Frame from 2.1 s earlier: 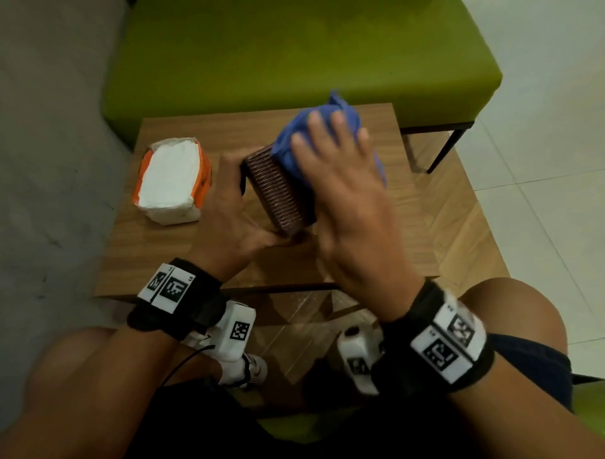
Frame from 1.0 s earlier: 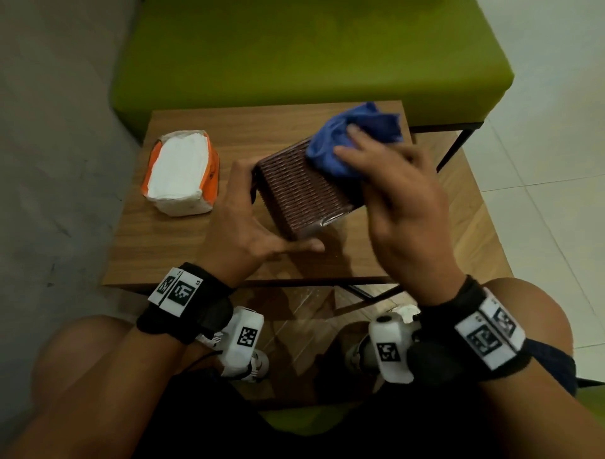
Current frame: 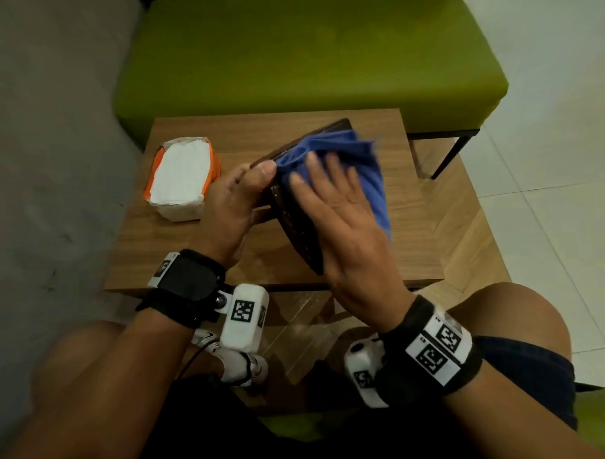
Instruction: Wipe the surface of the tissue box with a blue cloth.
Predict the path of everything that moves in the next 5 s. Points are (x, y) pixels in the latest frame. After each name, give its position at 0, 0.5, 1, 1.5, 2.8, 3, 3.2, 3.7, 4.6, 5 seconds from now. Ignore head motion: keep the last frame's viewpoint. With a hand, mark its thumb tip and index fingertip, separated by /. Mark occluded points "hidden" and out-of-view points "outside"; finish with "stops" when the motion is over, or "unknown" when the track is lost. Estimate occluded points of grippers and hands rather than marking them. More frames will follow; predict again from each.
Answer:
brown woven tissue box: (307, 194) (308, 214) (308, 196) (310, 199) (311, 207) (312, 212) (311, 221) (312, 222) (313, 189) (311, 197)
brown grid-patterned tissue box lid: (321, 196) (321, 217) (318, 191) (322, 194) (319, 219) (321, 216) (317, 227) (321, 227) (317, 187) (315, 193)
blue cloth: (342, 170) (339, 154) (298, 198) (311, 176) (292, 206) (323, 170) (303, 205) (335, 163) (313, 194) (324, 205)
left hand: (268, 167)/(279, 172) (274, 173)/(278, 181) (264, 149)/(265, 167) (278, 166)/(277, 180) (284, 231)/(275, 179) (286, 228)/(280, 180) (281, 232)/(277, 185) (285, 225)/(283, 182) (279, 159)/(285, 163) (270, 160)/(281, 164)
right hand: (323, 217)/(308, 174) (351, 186)/(338, 155) (320, 230)/(299, 201) (331, 196)/(318, 173) (311, 217)/(295, 202) (342, 191)/(325, 168) (318, 223)/(302, 204) (356, 184)/(338, 160) (327, 206)/(310, 189) (340, 227)/(325, 203)

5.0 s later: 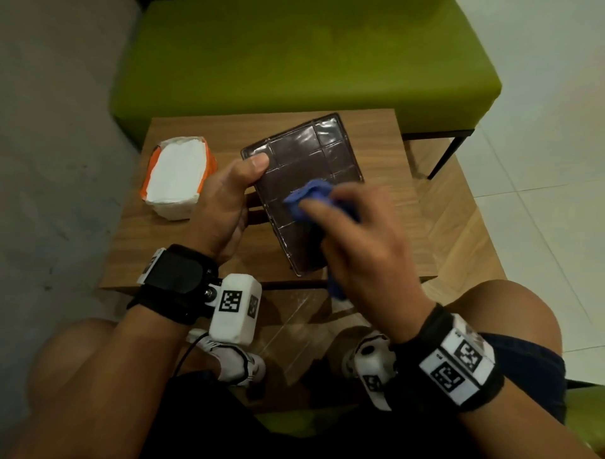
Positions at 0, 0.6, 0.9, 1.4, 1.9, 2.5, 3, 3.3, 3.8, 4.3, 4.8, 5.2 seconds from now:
brown woven tissue box: (304, 194) (309, 205) (312, 208) (294, 199) (284, 198) (311, 190) (314, 204) (318, 210) (307, 197) (301, 180) stops
brown grid-patterned tissue box lid: (308, 190) (314, 205) (318, 209) (296, 199) (285, 195) (315, 187) (319, 204) (321, 211) (311, 193) (305, 175) stops
blue cloth: (317, 202) (325, 197) (342, 160) (350, 184) (340, 214) (300, 241) (301, 223) (301, 239) (337, 203) (313, 240) (343, 192) (357, 181)
left hand: (264, 158)/(276, 162) (272, 161)/(284, 164) (274, 163)/(284, 164) (253, 162)/(277, 158) (236, 154)/(259, 150) (270, 149)/(275, 157) (277, 161)/(281, 166) (281, 165)/(285, 169) (265, 153)/(283, 158) (250, 145)/(270, 146) (249, 148)/(266, 150) (246, 148)/(268, 150)
right hand: (332, 223)/(318, 200) (335, 221)/(324, 197) (360, 189)/(348, 162) (367, 204)/(355, 180) (358, 231)/(347, 210) (308, 251)/(299, 236) (305, 237)/(303, 227) (300, 248)/(297, 245) (337, 222)/(327, 203) (318, 254)/(308, 223) (347, 226)/(339, 197) (382, 214)/(365, 192)

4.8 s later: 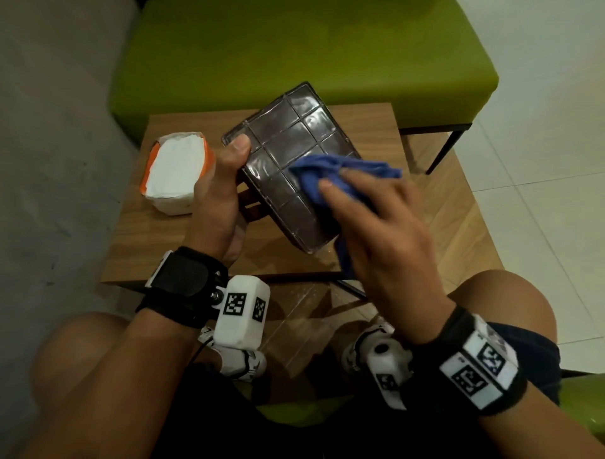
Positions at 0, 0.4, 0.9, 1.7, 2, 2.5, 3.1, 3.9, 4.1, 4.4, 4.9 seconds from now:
brown woven tissue box: (293, 172) (293, 170) (290, 161) (308, 189) (310, 198) (297, 200) (296, 194) (293, 184) (293, 184) (289, 185) (287, 171)
brown grid-patterned tissue box lid: (299, 166) (299, 163) (296, 151) (312, 187) (315, 198) (301, 199) (300, 192) (297, 179) (296, 180) (293, 181) (291, 166)
blue cloth: (338, 182) (352, 171) (328, 206) (297, 222) (315, 179) (337, 210) (331, 193) (364, 176) (317, 212) (336, 188) (309, 239)
left hand: (245, 139)/(263, 142) (243, 139)/(265, 143) (234, 127)/(264, 136) (267, 154)/(276, 156) (274, 163)/(281, 162) (253, 160)/(264, 155) (256, 159)/(267, 154) (246, 147)/(268, 143) (247, 145)/(266, 142) (244, 147)/(265, 145) (233, 142)/(256, 144)
right hand: (342, 216)/(335, 187) (377, 203)/(360, 181) (345, 219)/(329, 214) (310, 229)/(299, 220) (330, 198)/(316, 185) (345, 223)/(338, 213) (345, 210)/(336, 198) (375, 197)/(365, 183) (331, 226)/(320, 214) (346, 212)/(337, 195) (320, 248)/(307, 239)

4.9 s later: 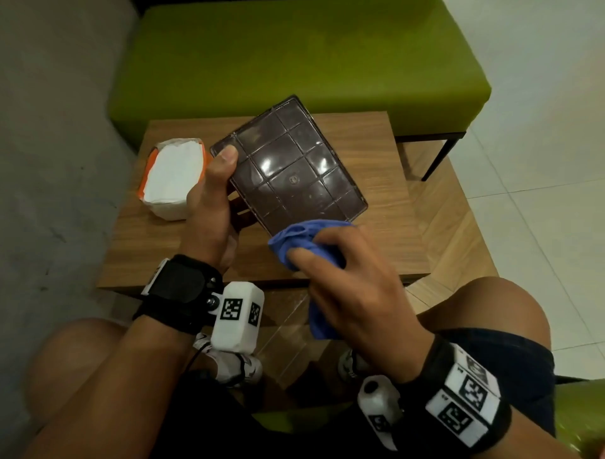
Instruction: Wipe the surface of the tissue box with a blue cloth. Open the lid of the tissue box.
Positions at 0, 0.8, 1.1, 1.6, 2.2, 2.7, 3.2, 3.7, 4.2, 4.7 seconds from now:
brown woven tissue box: (285, 178) (283, 173) (285, 174) (297, 179) (288, 192) (264, 197) (244, 201) (246, 196) (246, 210) (255, 217)
brown grid-patterned tissue box lid: (289, 173) (292, 167) (296, 169) (305, 175) (293, 191) (282, 200) (266, 206) (264, 196) (257, 189) (269, 196)
blue cloth: (307, 245) (322, 246) (308, 241) (275, 184) (355, 174) (350, 182) (346, 181) (355, 183) (357, 173) (360, 170)
left hand: (233, 149)/(255, 151) (233, 141)/(254, 149) (237, 141)/(256, 149) (252, 144)/(271, 160) (239, 155)/(266, 157) (224, 164)/(250, 165) (214, 175)/(235, 183) (212, 166)/(232, 177) (218, 194)/(218, 205) (236, 209)/(233, 219)
right hand: (318, 255)/(305, 246) (333, 252)/(318, 248) (319, 252)/(305, 242) (292, 206)/(280, 190) (374, 191)/(360, 168) (368, 186)/(354, 168) (363, 181)/(366, 184) (366, 198)/(362, 193) (369, 183)/(372, 187) (356, 195)/(375, 170)

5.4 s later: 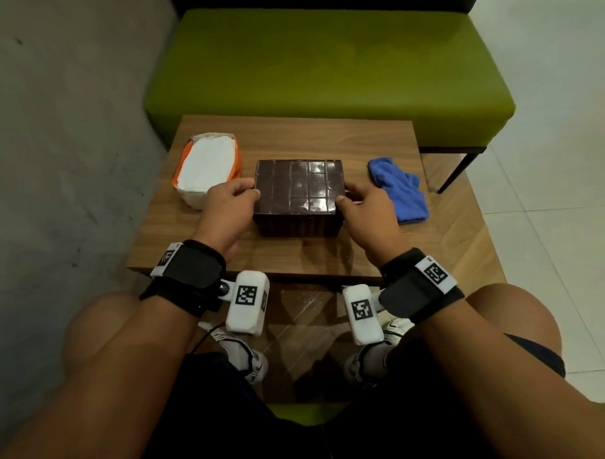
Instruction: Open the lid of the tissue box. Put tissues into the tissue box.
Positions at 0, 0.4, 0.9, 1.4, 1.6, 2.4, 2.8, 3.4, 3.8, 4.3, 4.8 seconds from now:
brown grid-patterned tissue box lid: (299, 186) (299, 181) (296, 174) (299, 171) (313, 180) (308, 248) (304, 242) stops
left hand: (254, 191)/(269, 182) (267, 189)/(275, 175) (264, 186)/(263, 163) (255, 169)/(262, 156) (264, 177)/(266, 168) (272, 251)/(264, 244) (270, 241)/(261, 235) (176, 155)/(187, 158) (178, 164)/(180, 167) (203, 169)/(180, 164) (207, 168)/(183, 167)
right hand: (340, 194)/(337, 179) (328, 193)/(329, 172) (326, 191)/(327, 167) (345, 177)/(335, 167) (364, 171)/(361, 181) (345, 239)/(354, 239) (341, 231)/(349, 232) (225, 150)/(222, 157) (228, 147)/(216, 150) (232, 162)/(222, 154) (225, 165)/(222, 156)

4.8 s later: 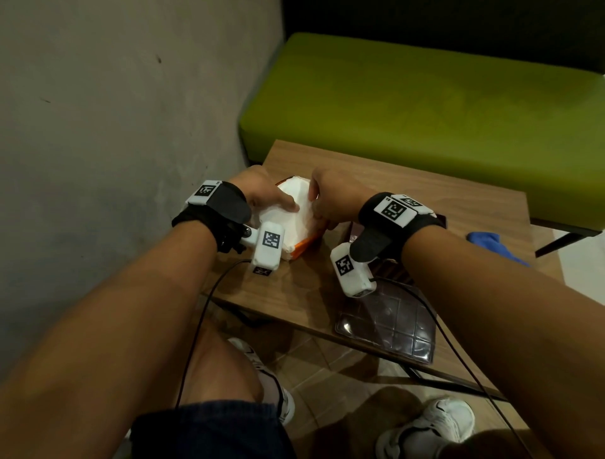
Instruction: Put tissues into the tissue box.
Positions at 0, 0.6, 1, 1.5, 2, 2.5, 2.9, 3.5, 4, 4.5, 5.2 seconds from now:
stack of white tissues: (291, 208) (281, 192) (275, 170) (298, 179) (338, 204) (385, 204) (397, 223) (410, 231) (418, 226) (419, 226) (408, 230)
orange and white tissue packet: (296, 222) (297, 227) (290, 210) stops
left hand: (298, 209)/(274, 202) (276, 190)/(276, 188) (273, 170)/(272, 167) (286, 178)/(296, 170) (335, 198)/(336, 188) (354, 173)/(371, 191) (378, 199)/(375, 203) (387, 249)/(368, 197) (386, 231)/(395, 211) (383, 253)/(393, 199) (377, 238)/(383, 211)
right hand: (318, 210)/(315, 198) (318, 149)/(332, 163) (341, 108)/(339, 143) (356, 99)/(313, 164) (355, 182)/(367, 177) (415, 203)/(411, 201) (433, 214)/(426, 220) (438, 233)/(446, 222) (443, 229)/(457, 216) (446, 255)/(448, 207) (433, 252)/(431, 224)

